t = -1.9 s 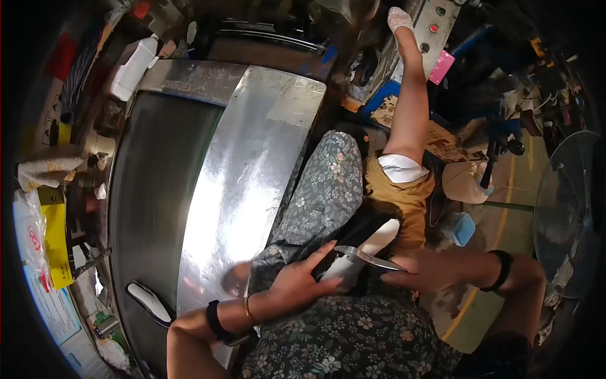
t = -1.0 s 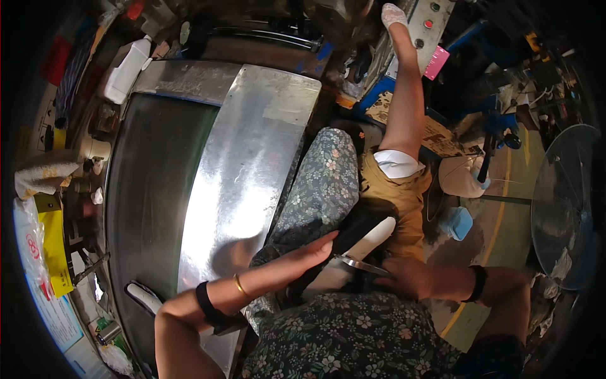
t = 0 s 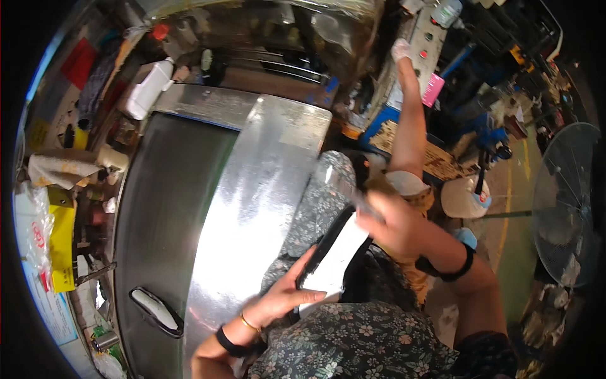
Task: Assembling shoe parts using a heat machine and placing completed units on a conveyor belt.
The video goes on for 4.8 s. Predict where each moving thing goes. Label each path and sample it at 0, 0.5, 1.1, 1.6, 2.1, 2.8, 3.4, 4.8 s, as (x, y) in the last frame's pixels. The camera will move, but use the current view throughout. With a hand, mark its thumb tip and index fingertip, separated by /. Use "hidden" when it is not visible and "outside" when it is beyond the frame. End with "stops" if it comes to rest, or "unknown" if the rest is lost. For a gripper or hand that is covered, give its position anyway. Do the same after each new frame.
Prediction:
metal lasting pliers: (352, 194) (263, 155) stops
black shoe on a last: (336, 258) (284, 204) (246, 91) (235, 63) stops
black shoe on a last: (156, 312) (156, 312) (156, 312) (156, 312) (149, 298) (351, 225) (372, 239) (346, 217)
left hand: (324, 297)/(317, 249) (244, 255)/(253, 220) (251, 197)/(232, 176) (251, 195)/(232, 176) (167, 300)/(149, 314) (336, 251)/(301, 192) (350, 213)/(339, 185) (313, 183)/(316, 175)
right hand: (356, 224)/(372, 222) (308, 134)/(279, 169) (269, 76)/(266, 65) (235, 100)/(236, 80) (389, 178)/(384, 169) (336, 172)/(327, 161) (341, 215)/(335, 188) (347, 213)/(351, 194)

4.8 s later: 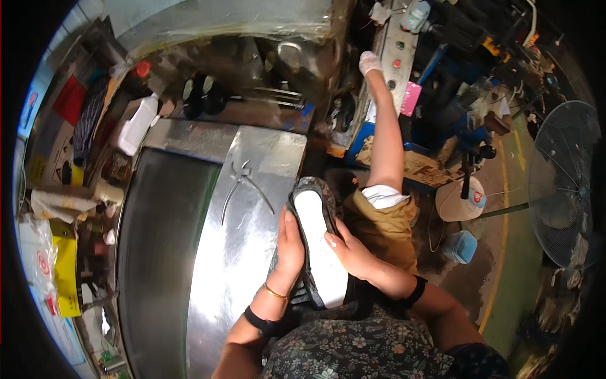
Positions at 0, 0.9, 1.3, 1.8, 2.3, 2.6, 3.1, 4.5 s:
black shoe on a last: (319, 242) (320, 258) (322, 257) (375, 259) (298, 171) (233, 101) (244, 88) (244, 88)
left hand: (290, 210)/(294, 200) (315, 213)/(315, 201) (315, 214)/(317, 199) (382, 306)/(392, 263) (251, 230)/(241, 214) (252, 234)/(243, 220) (302, 239)/(291, 213) unknown
right hand: (327, 235)/(331, 215) (346, 192)/(326, 187) (331, 203)/(318, 199) (394, 232)/(371, 222) (348, 149)/(334, 147) (231, 110)/(243, 88) (267, 225)/(259, 218) (283, 242)/(284, 250)

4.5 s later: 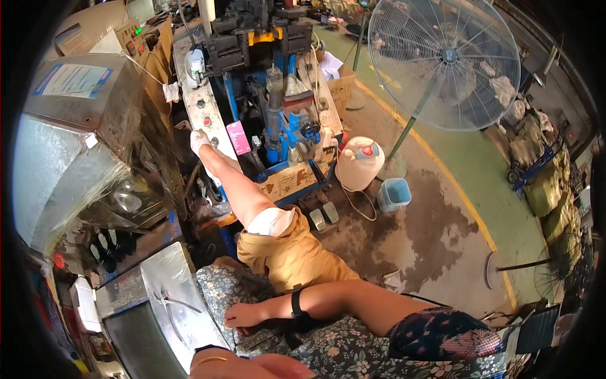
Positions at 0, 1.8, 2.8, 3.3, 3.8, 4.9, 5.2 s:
right hand: (224, 325)/(232, 329) (198, 171)/(198, 170) (198, 144)/(200, 149) (192, 221)/(195, 222) (241, 344)/(243, 346) (248, 329)/(248, 329) (215, 339)/(204, 335)

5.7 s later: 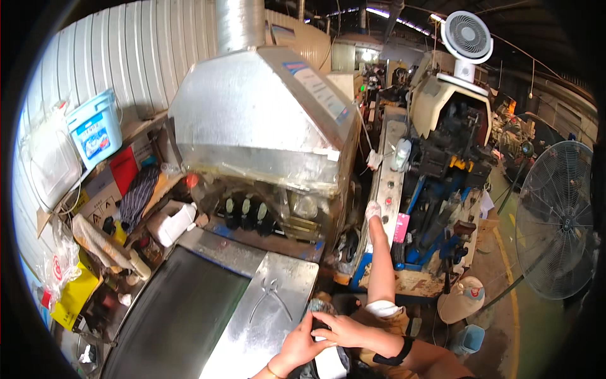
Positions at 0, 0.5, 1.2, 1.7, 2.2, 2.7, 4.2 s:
black shoe on a last: (329, 351) (321, 330) (325, 321) (329, 332) (327, 345) (332, 341) (327, 339)
left hand: (334, 344)/(315, 318) (312, 326)/(305, 313) (331, 327)/(320, 301) (328, 325)/(316, 305) (324, 327)/(314, 308) (326, 324)/(320, 308) (323, 315)/(325, 307)
right hand: (315, 334)/(314, 315) (316, 323)/(315, 311) (318, 310)/(318, 302) (321, 320)/(322, 306) (342, 327)/(327, 342) (335, 344)/(340, 324) (331, 313)/(320, 307)

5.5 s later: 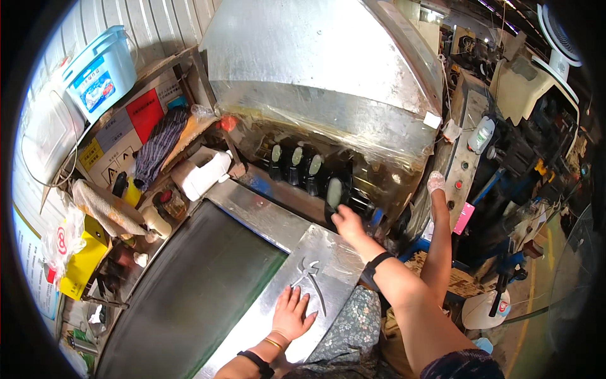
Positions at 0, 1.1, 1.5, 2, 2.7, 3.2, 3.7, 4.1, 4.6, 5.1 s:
left hand: (315, 315)/(307, 297) (306, 306)/(298, 288) stops
right hand: (333, 215)/(338, 206) outside outside/(356, 377) outside/(355, 374) (354, 376)/(357, 373) (353, 376)/(358, 373) (352, 376)/(352, 372) (350, 372)/(350, 369) (350, 372)/(350, 368) (354, 376)/(352, 371)

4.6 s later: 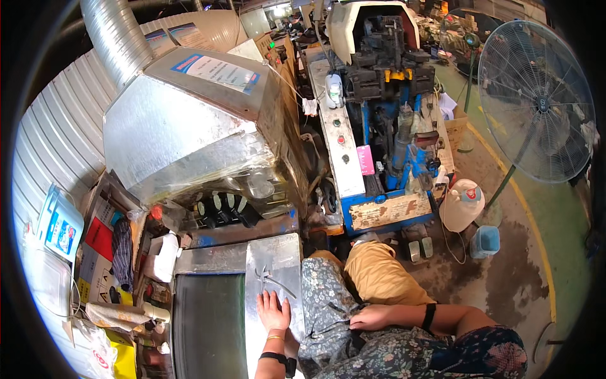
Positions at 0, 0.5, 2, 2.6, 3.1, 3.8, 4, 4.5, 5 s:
black shoe on a last: hidden hidden outside outside outside (232, 360) (270, 296) (315, 289) (321, 280)
left hand: (286, 302)/(273, 293) (286, 300)/(273, 291) (289, 304)/(275, 295) (292, 302)/(278, 292) (250, 340)/(236, 337) (243, 375)/(243, 367) (304, 336)/(268, 317) (329, 289)/(296, 259) (308, 269)/(288, 248)
right hand: (352, 329)/(353, 327) (354, 329)/(355, 328) (365, 332)/(363, 332) (365, 326)/(363, 327) (358, 303)/(361, 304) (306, 289)/(300, 286) (270, 264)/(260, 241) (316, 284)/(301, 263) (341, 269)/(334, 271)

